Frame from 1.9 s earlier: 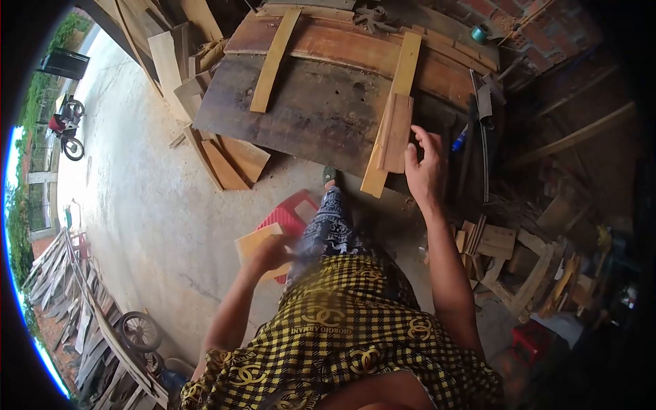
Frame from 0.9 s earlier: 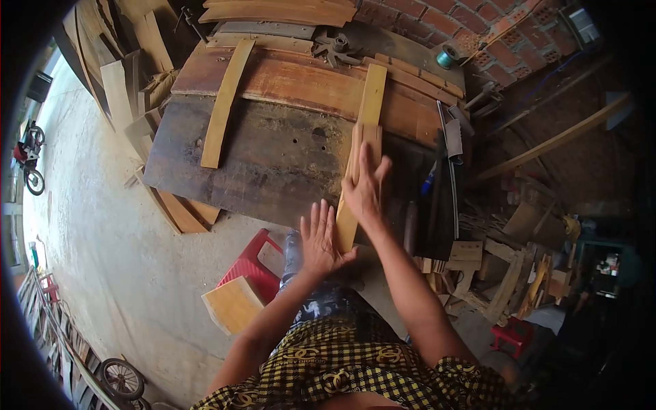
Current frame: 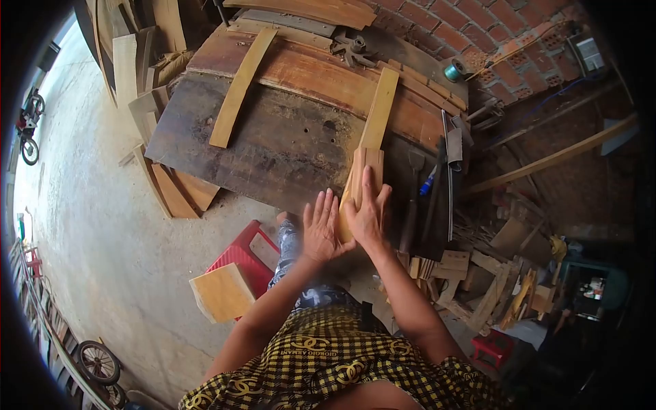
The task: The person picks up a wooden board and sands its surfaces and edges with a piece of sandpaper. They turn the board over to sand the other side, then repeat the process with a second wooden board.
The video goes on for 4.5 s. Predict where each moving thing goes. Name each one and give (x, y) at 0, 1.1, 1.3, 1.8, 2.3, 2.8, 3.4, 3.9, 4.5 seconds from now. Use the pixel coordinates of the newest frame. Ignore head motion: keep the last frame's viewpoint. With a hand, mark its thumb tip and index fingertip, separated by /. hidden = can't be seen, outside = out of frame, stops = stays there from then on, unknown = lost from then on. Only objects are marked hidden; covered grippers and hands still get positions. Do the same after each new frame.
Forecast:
long yellow wooden board: (368, 149) (369, 145) (370, 144) (370, 143) (374, 151) (362, 152) (359, 162) (358, 175) (362, 167)
reddish wooden sanding block: (367, 179) (388, 101) (391, 80) (380, 138) (383, 121) (373, 195) (371, 194) (362, 140) (370, 108)
left hand: (356, 239)/(333, 196) (351, 247)/(340, 202) (350, 249)/(339, 203) (348, 248)/(340, 203) (352, 252)/(340, 204) (349, 247)/(339, 204) (347, 253)/(336, 206) (345, 255)/(334, 207) (342, 247)/(336, 206)
right hand: (351, 199)/(370, 165) (370, 116)/(393, 93) (374, 94)/(396, 75) (360, 160)/(384, 132) (366, 141)/(386, 112) (374, 111)/(383, 95) (360, 191)/(392, 166) (353, 148)/(377, 122) (359, 117)/(379, 92)

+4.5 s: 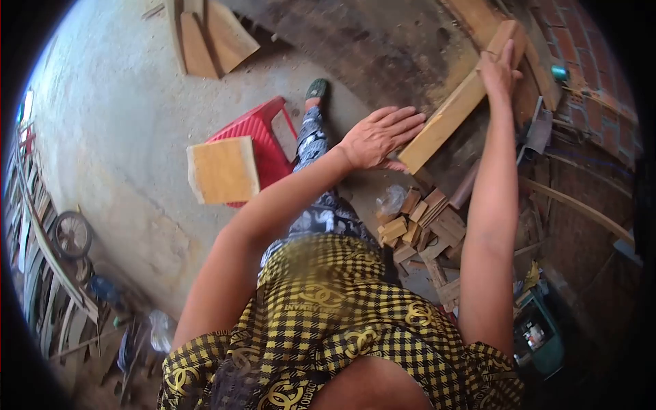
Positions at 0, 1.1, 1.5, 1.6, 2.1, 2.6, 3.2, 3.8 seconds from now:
reddish wooden sanding block: (502, 49) (459, 94) (468, 95) (474, 86) (480, 65) (487, 63) (489, 72) (475, 101)
left hand: (406, 172)/(423, 122) (289, 264)/(303, 268) (288, 276)/(294, 273) (288, 277)/(292, 272) (272, 257)/(275, 252) (426, 176)/(434, 122) (427, 171)/(430, 118) (428, 174)/(428, 117)
right hand: (486, 49)/(513, 42) (445, 104)/(479, 80) (454, 105)/(485, 82) (461, 94)/(491, 76) (467, 60)/(496, 48) (473, 65)/(502, 55) (476, 70)/(503, 60) (463, 102)/(491, 86)

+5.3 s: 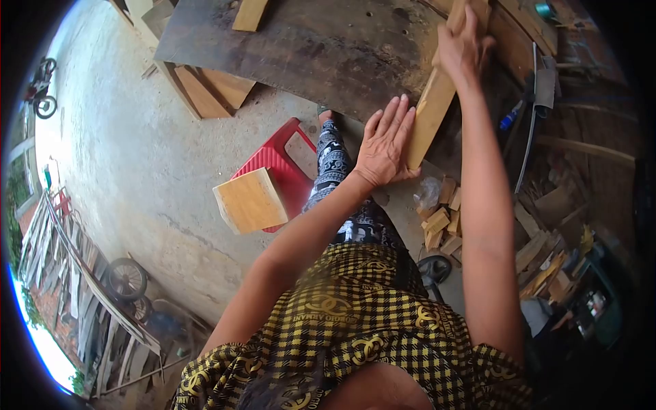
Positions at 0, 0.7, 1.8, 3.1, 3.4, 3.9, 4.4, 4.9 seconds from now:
long yellow wooden board: (442, 80) (440, 84) (452, 64) (450, 57) (454, 58) (453, 57) (456, 53) (453, 58)
reddish wooden sanding block: (464, 25) (465, 31) outside (483, 11) outside (482, 33) (461, 79) outside
right hand: (445, 26)/(471, 6) (444, 40)/(469, 18) (463, 4)/outside (459, 24)/(482, 3) outside (458, 44)/(484, 20) (434, 98)/(461, 69) outside

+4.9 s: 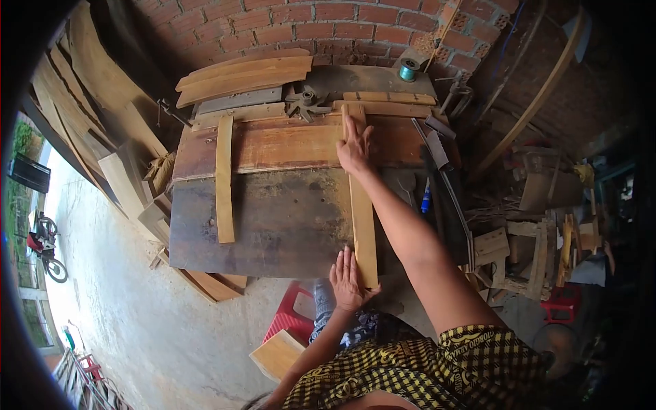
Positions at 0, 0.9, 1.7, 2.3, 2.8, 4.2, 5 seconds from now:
long yellow wooden board: (360, 195) (325, 192) (307, 183) (315, 180) (325, 191) (316, 186) (330, 177)
reddish wooden sanding block: (355, 125) (327, 121) (294, 134) (343, 110) (358, 129) (395, 181) (395, 181)
curled gray sandpaper sheet: (437, 150) (437, 150) (437, 150) (437, 150) (437, 150) (437, 150) (369, 200)
left hand: (378, 282)/(350, 251) (308, 277)/(294, 254) (267, 257)/(258, 233) (275, 255)/(274, 253) (285, 263)/(282, 262) (272, 260)/(260, 252) (360, 208)/(354, 207)
right hand: (341, 142)/(350, 117) (328, 151)/(330, 121) (307, 179)/(290, 142) (342, 128)/(351, 101) (355, 147)/(369, 120) (443, 154)/(455, 148) (415, 180)/(399, 181)

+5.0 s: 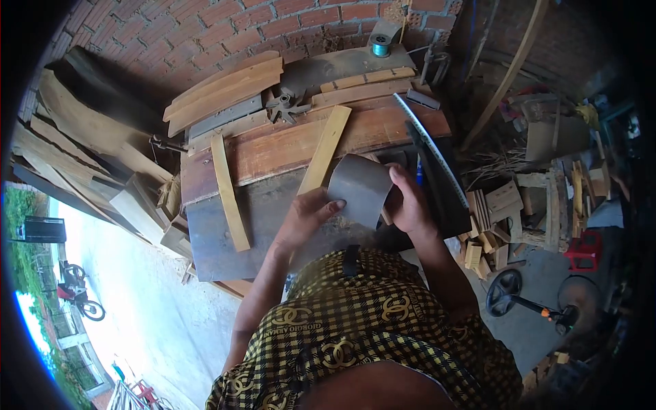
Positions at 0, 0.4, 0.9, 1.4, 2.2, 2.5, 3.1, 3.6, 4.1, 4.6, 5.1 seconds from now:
long yellow wooden board: (317, 174) (317, 174) (317, 174) (317, 174) (312, 186) (309, 190) (283, 182) (287, 182) (283, 193) (290, 177) (281, 192)
curled gray sandpaper sheet: (360, 190) (360, 195) (380, 209) (382, 215) (374, 201) (376, 189) (290, 197) (316, 141) (292, 170) (274, 196) (331, 125)
left hand: (344, 206)/(341, 203) (306, 232)/(306, 226) (308, 327)/(322, 287) (173, 368)/(147, 372) (294, 275)/(276, 259) (286, 273)/(271, 265) (249, 254)/(225, 234) (246, 248)/(232, 231) (245, 252)/(229, 233) (243, 259)/(231, 240) (237, 255)/(227, 236)
right hand: (392, 170)/(377, 173) (365, 202)/(362, 198) (379, 220)/(382, 213) (380, 233)/(390, 233) (369, 218)/(378, 219) (374, 204)/(381, 204) (297, 205)/(297, 199) (319, 161)/(318, 160) (291, 195)/(292, 188) (286, 217)/(278, 205) (322, 140)/(322, 137)

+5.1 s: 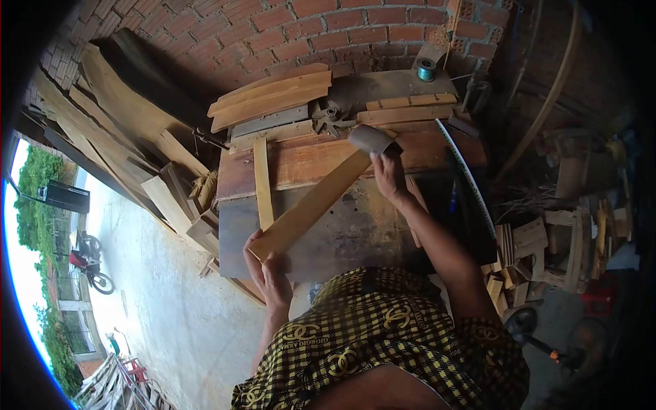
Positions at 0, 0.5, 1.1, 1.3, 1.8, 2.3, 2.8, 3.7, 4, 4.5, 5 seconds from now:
long yellow wooden board: (320, 200) (324, 192) (321, 199) (321, 201) (330, 194) (322, 221) (327, 209) (341, 192) (348, 189) (332, 217) (328, 222)
curled gray sandpaper sheet: (374, 142) (350, 155) (340, 165) (354, 159) (311, 223) (369, 161) (355, 170) (315, 227) (324, 211) (337, 204) (390, 153)
left hand: (269, 254)/(262, 234) (268, 248)/(261, 229) (251, 259)/(244, 238) (248, 259)/(248, 243) (253, 260)/(263, 262) (276, 275)/(279, 267) (268, 266)/(272, 256) (272, 257)/(278, 240) (275, 267)/(278, 247) (277, 276)/(281, 259) (267, 275)/(276, 259)
right hand: (366, 155)/(366, 153) (349, 179)/(348, 171) (347, 190)/(347, 186) (351, 180)/(357, 184) (335, 234)/(334, 229) (360, 185)/(358, 173) (350, 189)/(351, 181) (342, 211)/(339, 201) (334, 239)/(327, 222) (349, 225)/(342, 216) (377, 171)/(378, 168)

